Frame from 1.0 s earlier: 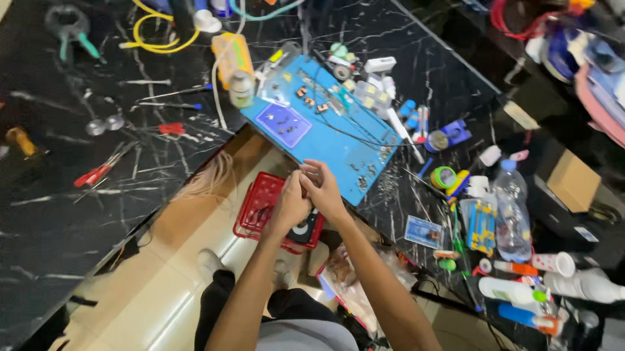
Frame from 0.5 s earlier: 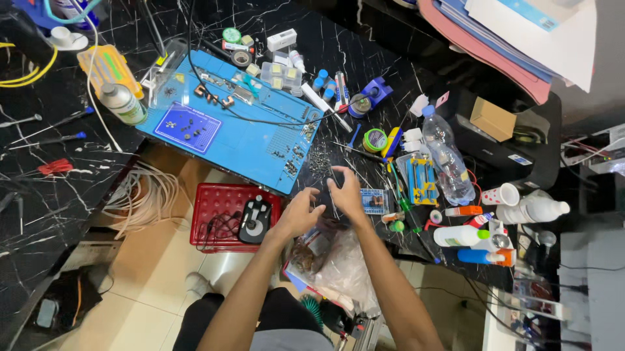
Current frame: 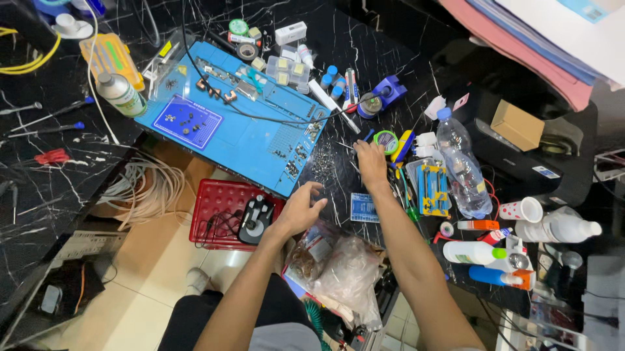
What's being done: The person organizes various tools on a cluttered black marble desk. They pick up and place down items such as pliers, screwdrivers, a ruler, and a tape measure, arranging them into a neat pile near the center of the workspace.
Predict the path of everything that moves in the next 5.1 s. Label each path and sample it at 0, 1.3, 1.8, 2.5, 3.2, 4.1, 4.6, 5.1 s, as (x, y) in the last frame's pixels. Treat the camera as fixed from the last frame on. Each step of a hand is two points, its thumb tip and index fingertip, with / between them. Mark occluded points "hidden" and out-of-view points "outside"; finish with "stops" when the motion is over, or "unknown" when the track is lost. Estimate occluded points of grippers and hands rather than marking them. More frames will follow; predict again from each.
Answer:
thin black screwdriver with blue cap: (371, 154) (139, 181) outside outside outside outside outside outside
left hand: (325, 199)/(320, 186) (144, 186)/(144, 174) outside outside outside outside outside outside
right hand: (361, 152)/(354, 143) (127, 181)/(131, 171) outside outside outside outside outside outside

